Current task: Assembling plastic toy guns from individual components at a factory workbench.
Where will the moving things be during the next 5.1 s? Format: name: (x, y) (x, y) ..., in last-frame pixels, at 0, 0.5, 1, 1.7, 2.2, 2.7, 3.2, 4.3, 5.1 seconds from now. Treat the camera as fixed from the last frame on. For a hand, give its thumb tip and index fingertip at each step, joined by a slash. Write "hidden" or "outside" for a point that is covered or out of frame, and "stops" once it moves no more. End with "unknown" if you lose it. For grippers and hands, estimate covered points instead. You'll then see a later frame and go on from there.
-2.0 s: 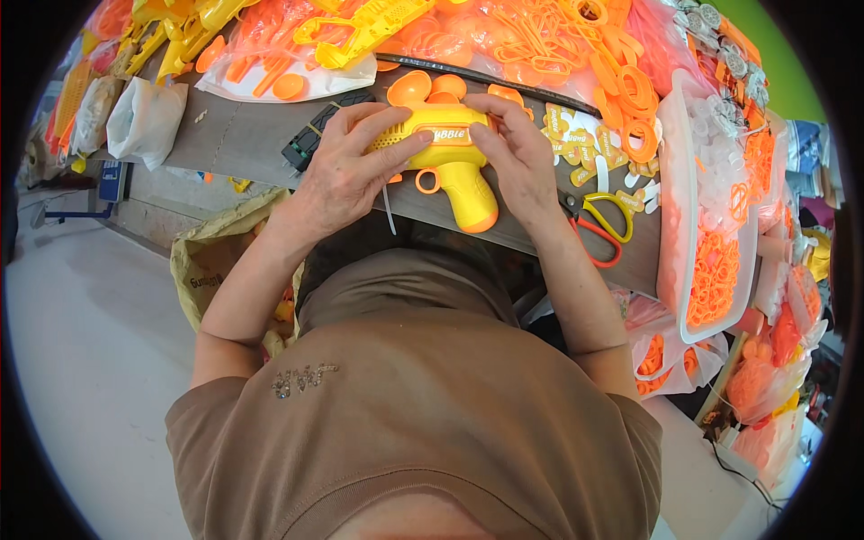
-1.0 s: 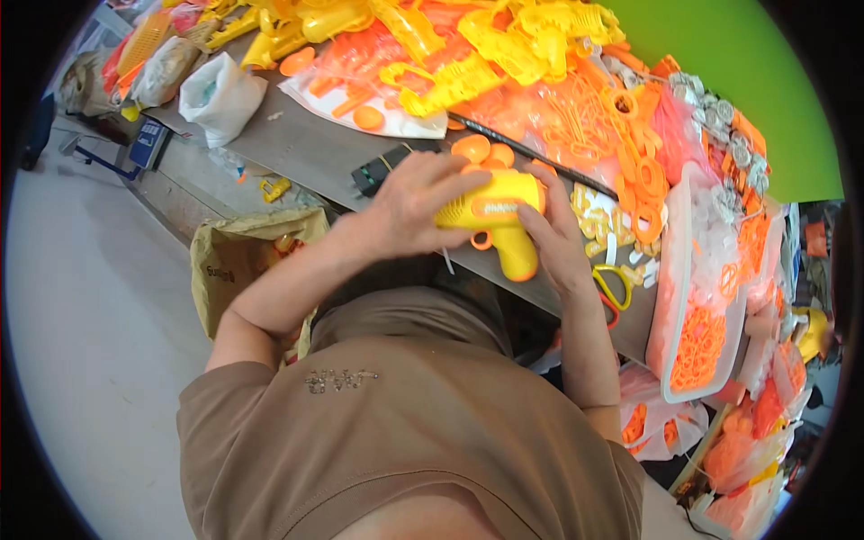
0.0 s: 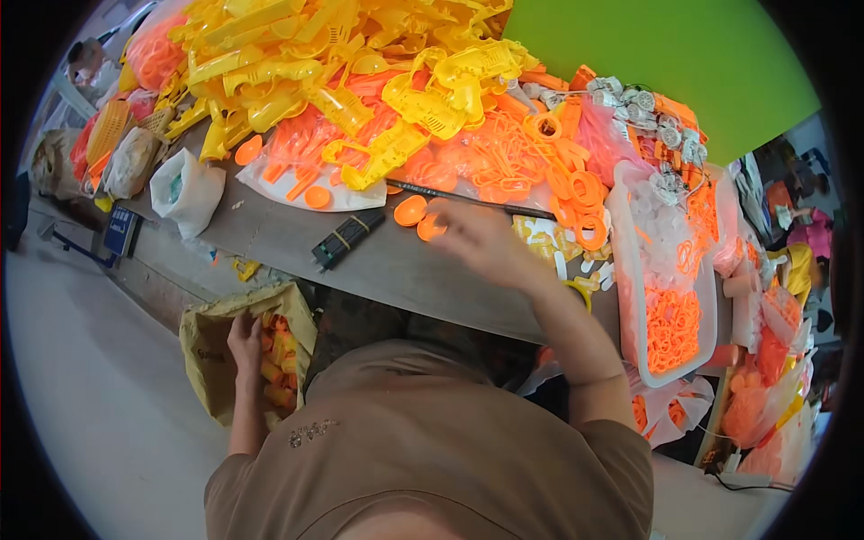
yellow gun shell half: (486, 62) (477, 61) (523, 83) (449, 246) (451, 238) (451, 236) (440, 242) stops
white motor and pump unit with tube: hidden hidden hidden hidden hidden hidden (608, 88) (603, 46) (468, 78)
long orange battery holder: hidden hidden hidden hidden hidden (572, 120) (572, 120) (546, 106) (458, 171)
left hand: (261, 322)/(248, 311) (399, 267)/(403, 248) (431, 200)/(414, 153) (396, 245)/(406, 214) (411, 253)/(403, 218) (427, 277)/(422, 236) (417, 270)/(405, 235) (402, 210)/(396, 182) (490, 90)/(483, 85)
right hand: (438, 235)/(436, 208) (479, 90)/(484, 92) (517, 124)/(520, 129) (451, 287)/(454, 263) (509, 237)/(516, 215) (605, 138)/(610, 131) (608, 93)/(610, 84) (624, 39)/(613, 32) (476, 188)/(498, 169)

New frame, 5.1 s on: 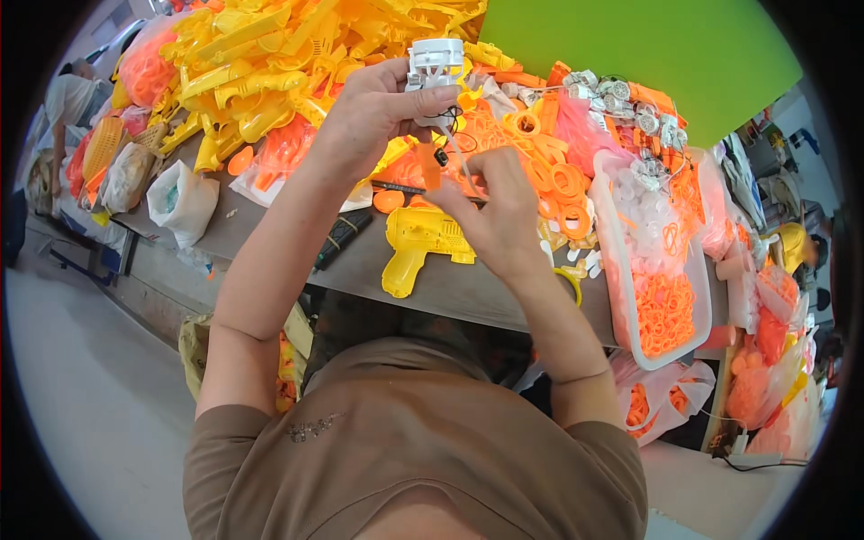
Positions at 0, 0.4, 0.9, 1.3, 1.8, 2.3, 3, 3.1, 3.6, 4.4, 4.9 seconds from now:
yellow gun shell half: (425, 235) (425, 235) (425, 235) (425, 235) (425, 235) (425, 235) (427, 250) (426, 247) (433, 242) (401, 254) (401, 254)
white motor and pump unit with tube: (435, 78) (411, 83) (391, 69) (443, 27) (461, 167) (420, 204) (420, 212) (420, 212) (423, 216) (451, 211) (453, 215)
long orange battery holder: (431, 165) (420, 174) (410, 183) (428, 177) (447, 170) (462, 166) stops
left hand: (452, 87)/(449, 84) (438, 92)/(422, 90) (412, 77)/(404, 75) (454, 44)/(444, 35) (466, 195)/(445, 174) (435, 219)/(421, 216) (434, 222)/(425, 225) (434, 222)/(425, 225) (438, 227)/(431, 225) (456, 229)/(440, 216) (451, 235)/(436, 220)
right hand: (450, 181)/(470, 161) (392, 190)/(397, 182) (440, 117)/(418, 127) (478, 65)/(477, 71) (461, 219)/(465, 224) (449, 231)/(458, 239) (449, 239)/(461, 242) (447, 238)/(459, 241) (451, 246)/(458, 246) (461, 261)/(468, 238) (449, 267)/(449, 241)

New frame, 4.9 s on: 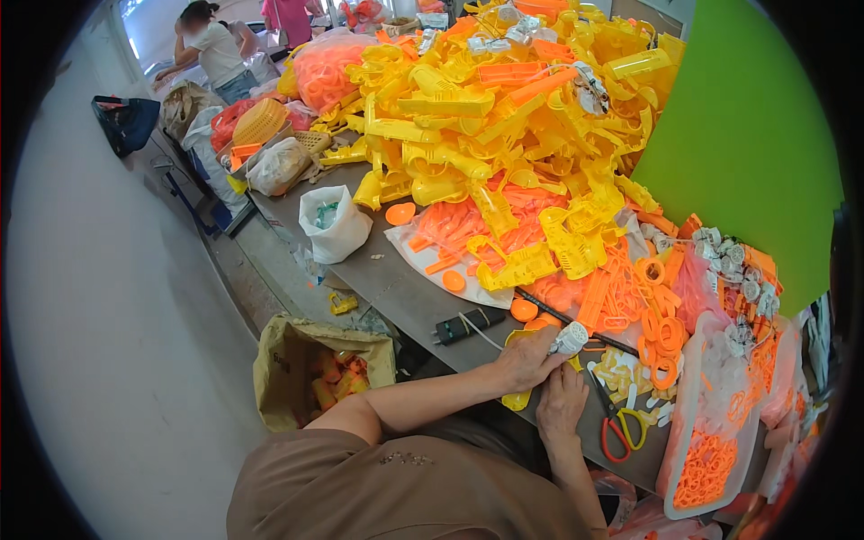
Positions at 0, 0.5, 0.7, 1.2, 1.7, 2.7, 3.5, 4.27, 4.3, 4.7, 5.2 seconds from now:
yellow gun shell half: (535, 367) (535, 367) (564, 354) (557, 364) stops
white motor and pump unit with tube: (570, 340) (582, 348) (581, 345) (583, 361) (588, 376) (564, 360) (563, 360) (561, 361) (561, 360) (564, 361) (561, 351)
long orange battery holder: (594, 297) (594, 297) (594, 297) (586, 324) (547, 292) (520, 360) (526, 351) (522, 364) (523, 364) (526, 366) (498, 391)
left hand: (562, 357)/(554, 339) (564, 363)/(573, 334) (546, 376)/(551, 330) (578, 312)/(603, 315) (574, 337)/(588, 330) (518, 369)/(527, 352) (524, 358)/(528, 343) (529, 348)/(534, 326) (528, 347)/(534, 326) (523, 349)/(534, 334) (543, 361)/(544, 345)
right hand: (548, 382)/(557, 360) (579, 357)/(592, 331) (585, 356)/(600, 332) (593, 369)/(604, 345) (603, 385)/(609, 359) (570, 368)/(581, 352) (568, 370)/(580, 353) (566, 370)/(577, 355) (566, 370)/(578, 355) (571, 370)/(581, 355) (572, 354)/(572, 348)

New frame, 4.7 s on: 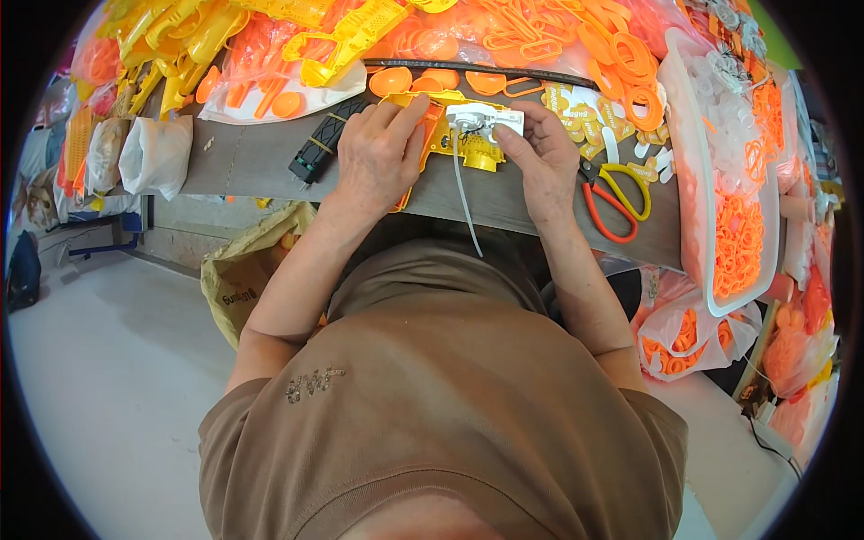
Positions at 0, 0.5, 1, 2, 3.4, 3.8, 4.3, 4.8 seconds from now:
yellow gun shell half: (440, 134) (440, 134) (440, 134) (440, 134) (432, 101) (431, 103) (427, 106) (420, 116)
white motor and pump unit with tube: (486, 121) (470, 109) (472, 115) (468, 126) (393, 87) (401, 86) (407, 88) (401, 94)
long orange battery holder: (420, 153) (378, 218) (378, 218) (378, 218) (380, 175) (377, 179) (374, 182) (374, 187)
left hand: (419, 130)/(422, 104) (450, 135)/(436, 111) (437, 132)/(432, 124) (436, 149)/(460, 119) (400, 117)/(392, 74) (398, 117)/(398, 74) (400, 125)/(399, 72) (392, 131)/(395, 78)
right hand: (502, 131)/(508, 106) (489, 108)/(487, 99) (464, 113)/(475, 90) (446, 130)/(452, 86) (435, 133)/(438, 51) (434, 135)/(436, 50) (417, 145)/(431, 56) (398, 156)/(421, 65)

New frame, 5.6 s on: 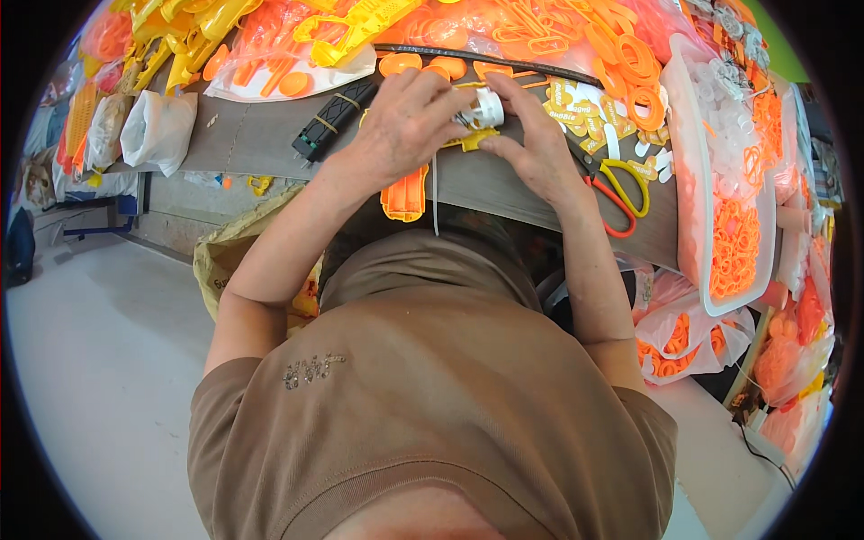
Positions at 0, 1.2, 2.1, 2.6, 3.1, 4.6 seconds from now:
yellow gun shell half: (452, 135) (427, 93) stops
white motor and pump unit with tube: (478, 109) (462, 80) stops
long orange battery holder: (404, 182) (408, 115) stops
scissors with red and yellow handles: (606, 182) (606, 182) (535, 270) (504, 262) (505, 261) (599, 180)
left hand: (460, 133)/(472, 99) (408, 129)/(399, 90) (467, 230)/(475, 223) (463, 231)/(479, 220) (465, 231)/(480, 222) (256, 126)/(254, 112)
right hand: (484, 147)/(491, 80) (557, 209)/(559, 197) (526, 297)/(529, 240) (493, 270)/(487, 248) (495, 269)/(487, 248) (495, 213)/(509, 182)

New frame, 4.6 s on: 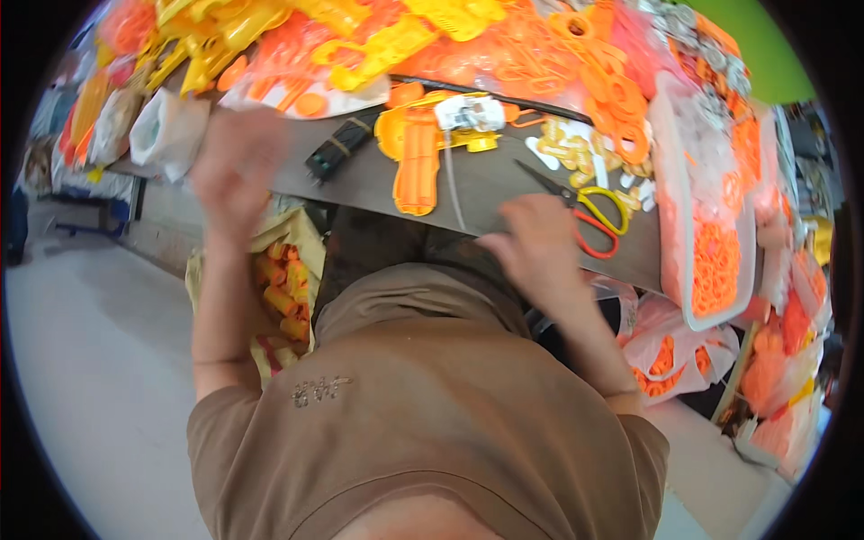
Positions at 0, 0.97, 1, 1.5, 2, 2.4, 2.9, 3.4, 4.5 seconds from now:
clear round plastic cap: hidden hidden hidden (645, 138) (497, 158) (497, 159) (487, 171) (480, 183) (469, 145)
left hand: (277, 142)/(276, 128) (481, 195)/(484, 186) (481, 194)/(484, 186) (476, 170)/(480, 167) (475, 170)/(475, 160) (473, 171)/(472, 163) (468, 175)/(470, 171) (470, 205)/(480, 166) (463, 161)/(476, 127)
right hand: (493, 243)/(506, 214) (697, 137)/(694, 126) (695, 136)/(690, 124) (650, 150)/(644, 154) (517, 166)/(496, 131) (503, 171)/(494, 134) (484, 191)/(492, 153) (487, 204)/(493, 177) (477, 146)/(473, 149)

